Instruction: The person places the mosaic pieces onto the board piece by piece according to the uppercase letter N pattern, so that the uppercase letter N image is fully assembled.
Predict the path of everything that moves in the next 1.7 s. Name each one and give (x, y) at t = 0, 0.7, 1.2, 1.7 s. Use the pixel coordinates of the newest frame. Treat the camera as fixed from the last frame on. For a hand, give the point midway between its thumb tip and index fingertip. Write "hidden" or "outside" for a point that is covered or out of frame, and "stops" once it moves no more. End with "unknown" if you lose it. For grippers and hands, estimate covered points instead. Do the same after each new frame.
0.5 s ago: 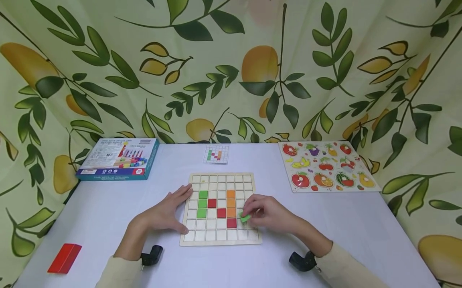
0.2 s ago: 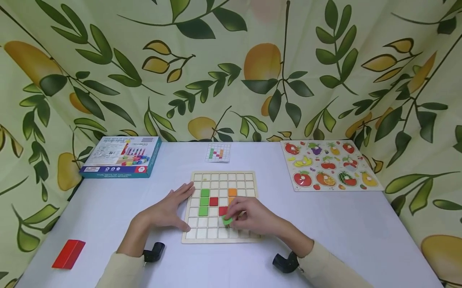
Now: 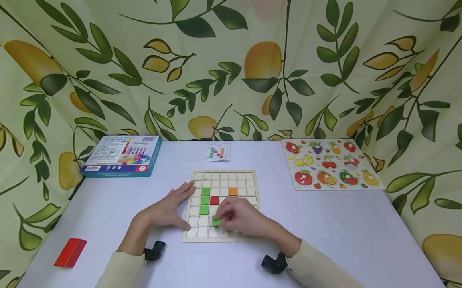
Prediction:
green square mosaic tile: (217, 221) (205, 222) stops
right hand: (219, 227) (205, 226) stops

